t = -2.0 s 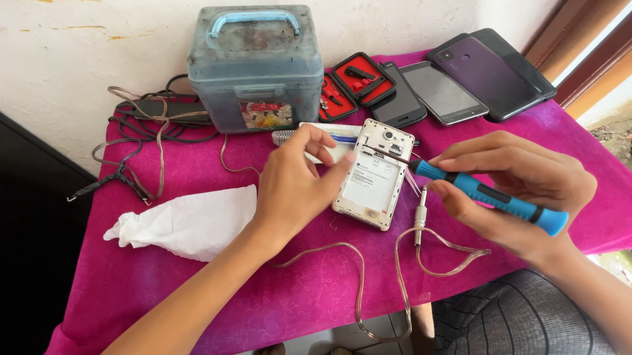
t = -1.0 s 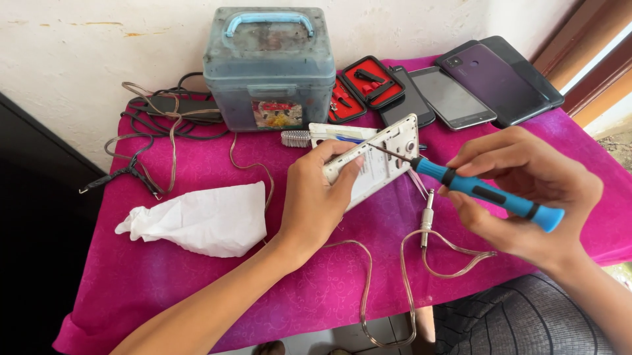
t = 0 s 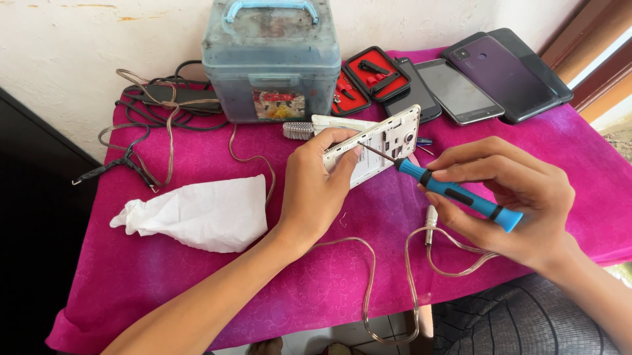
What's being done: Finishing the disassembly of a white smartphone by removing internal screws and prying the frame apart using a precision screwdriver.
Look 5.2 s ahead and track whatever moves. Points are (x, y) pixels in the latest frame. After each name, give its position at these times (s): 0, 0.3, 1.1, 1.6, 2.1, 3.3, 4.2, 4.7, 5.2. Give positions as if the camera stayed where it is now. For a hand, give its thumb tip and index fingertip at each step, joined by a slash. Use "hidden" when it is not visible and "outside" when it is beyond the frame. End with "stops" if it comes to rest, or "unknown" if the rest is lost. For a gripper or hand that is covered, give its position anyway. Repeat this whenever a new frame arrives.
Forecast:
blue precision screwdriver: (441, 186) (440, 188) (441, 189) (438, 190) (434, 172) (442, 192) (432, 194) (429, 193) (435, 197)
left hand: (358, 147)/(362, 136) (358, 147)/(363, 138) (357, 147)/(362, 137) (359, 148)/(362, 137) (358, 145)/(359, 129) (355, 155)/(363, 136) (361, 159)/(368, 144) stops
right hand: (427, 199)/(436, 177) (425, 200)/(436, 180) (427, 202)/(437, 182) (428, 204)/(432, 185) (437, 184)/(450, 172) (423, 208)/(443, 179) (421, 207)/(436, 195) (425, 207)/(432, 201) (421, 203)/(434, 195)

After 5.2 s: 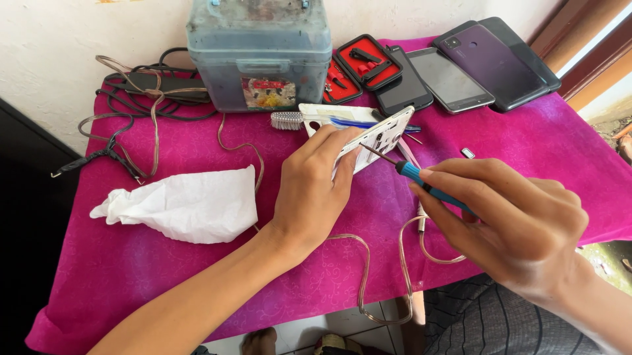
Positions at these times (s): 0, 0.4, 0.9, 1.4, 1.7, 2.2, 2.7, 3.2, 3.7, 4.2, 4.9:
blue precision screwdriver: (429, 182) (432, 183) (430, 185) (431, 186) (430, 185) (432, 185) (434, 187) (439, 178) (454, 173) (456, 163) (442, 174)
left hand: (353, 147)/(362, 131) (353, 148)/(365, 128) (358, 147)/(364, 132) (359, 146)/(362, 130) (365, 150)/(367, 131) (369, 155)/(369, 134) (360, 146)/(361, 128) (358, 148)/(363, 129) (357, 138)/(352, 124) (363, 142)/(362, 129) (360, 143)/(362, 129)
right hand: (415, 188)/(428, 180) (406, 189)/(433, 172) (410, 187)/(429, 188) (403, 202)/(426, 178) (414, 189)/(432, 188) (412, 189)/(429, 186) (415, 197)/(433, 171) (420, 189)/(442, 166) (432, 185)/(461, 161) (434, 174)/(454, 161) (429, 185)/(442, 174)

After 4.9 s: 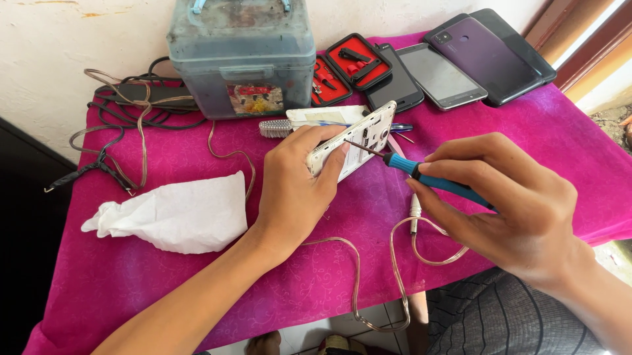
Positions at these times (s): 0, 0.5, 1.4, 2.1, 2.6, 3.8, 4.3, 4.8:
blue precision screwdriver: (425, 175) (425, 176) (427, 186) (422, 191) stops
left hand: (345, 144)/(347, 130) (346, 150)/(350, 136) (348, 155)/(353, 135) (346, 156)/(355, 138) stops
right hand: (412, 186)/(425, 174) (418, 178)/(426, 165) (413, 192)/(426, 186) (405, 190)/(417, 174) (404, 194)/(423, 173) (405, 193)/(423, 174) (408, 201)/(426, 179) (408, 201)/(425, 176)

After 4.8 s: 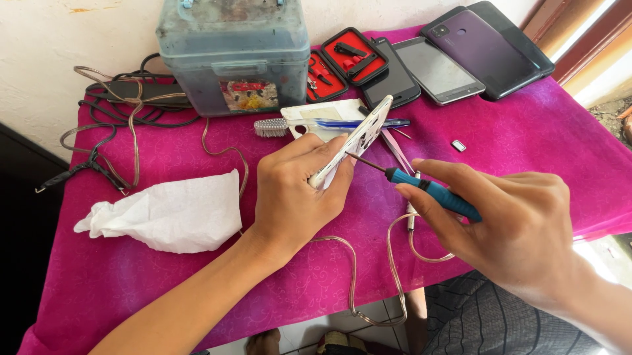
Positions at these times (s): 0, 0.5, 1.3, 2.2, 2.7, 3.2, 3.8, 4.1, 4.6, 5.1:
white smartphone with open back: (354, 141) (356, 137) (349, 144) (350, 142) (351, 140) (349, 140) (341, 143) stops
blue precision screwdriver: (423, 188) (434, 176) (399, 169) (403, 169) (416, 154) (432, 151) outside outside outside outside
left hand: (345, 154)/(352, 137) (344, 148)/(343, 126) (342, 144)/(333, 120) (343, 143)/(335, 119) (345, 142)/(336, 117) (343, 140)/(334, 116) (322, 120)/(326, 116) (328, 124)/(322, 113) (286, 95)/(319, 107) (292, 100)/(322, 109)
right hand: (405, 198)/(421, 172) (447, 195)/(423, 197) (377, 175)/(379, 160) (362, 171)/(381, 150) (365, 156)/(398, 141) (380, 154)/(420, 136) outside outside outside (273, 15)/(268, 11)

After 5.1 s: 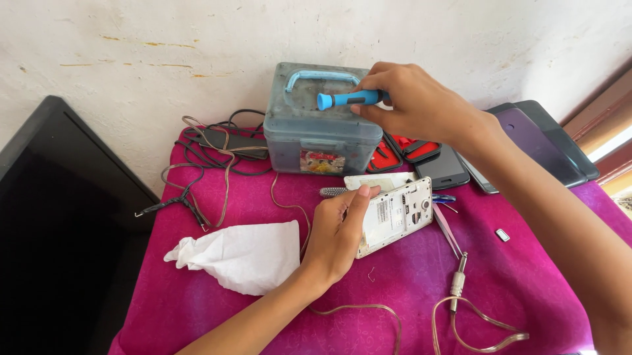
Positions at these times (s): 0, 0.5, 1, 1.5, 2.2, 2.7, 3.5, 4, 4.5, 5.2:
white smartphone with open back: (393, 216) (392, 216) (393, 215) (393, 215) (393, 215) (393, 222) (397, 231) stops
blue precision screwdriver: (375, 97) (360, 97) (313, 83) (331, 81) (331, 71) (441, 188) (438, 215) (442, 217) (456, 214) (546, 228)
left hand: (366, 187)/(382, 188) (373, 189)/(384, 217) (373, 189)/(378, 221) (367, 188)/(383, 188) (363, 187)/(382, 187) (369, 201)/(384, 195) (379, 202)/(387, 192) (409, 233)/(410, 234) (410, 226)/(412, 230) (415, 230)/(413, 227)
right hand: (356, 110)/(350, 103) (348, 115)/(347, 120) (302, 101)/(297, 105) (307, 104)/(312, 98) (305, 90)/(316, 90) (409, 204)/(406, 208) (408, 227)/(410, 227) (412, 233)/(414, 233) (436, 220)/(420, 221) (544, 230)/(512, 217)

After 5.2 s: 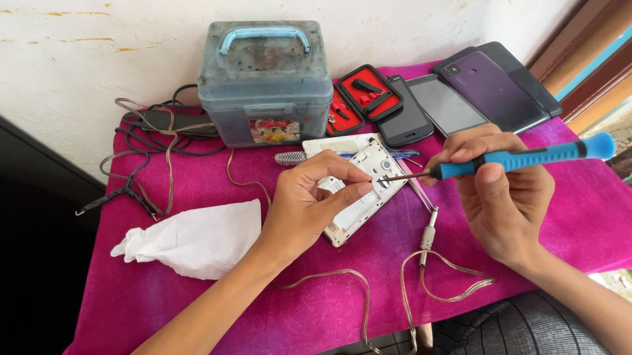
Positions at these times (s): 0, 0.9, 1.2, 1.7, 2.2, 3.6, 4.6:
white smartphone with open back: (358, 191) (358, 191) (358, 191) (358, 191) (358, 191) (346, 172) (336, 174)
blue precision screwdriver: (494, 164) (491, 167) (492, 167) (490, 169) (488, 165) (516, 159) (466, 224)
tiny screw: (376, 181) (377, 185) (378, 186) (378, 189) (377, 186) (400, 172) (370, 226)
left hand: (369, 187)/(367, 184) (372, 189)/(370, 189) (373, 191)/(371, 189) (374, 194)/(375, 193) (368, 187)/(366, 171) (336, 184)/(325, 181) (363, 213)/(340, 161)
right hand: (491, 166)/(462, 159) (484, 173)/(457, 163) (486, 175)/(458, 163) (479, 176)/(454, 165) (483, 171)/(457, 160) (513, 154)/(508, 153) (432, 222)/(447, 220)

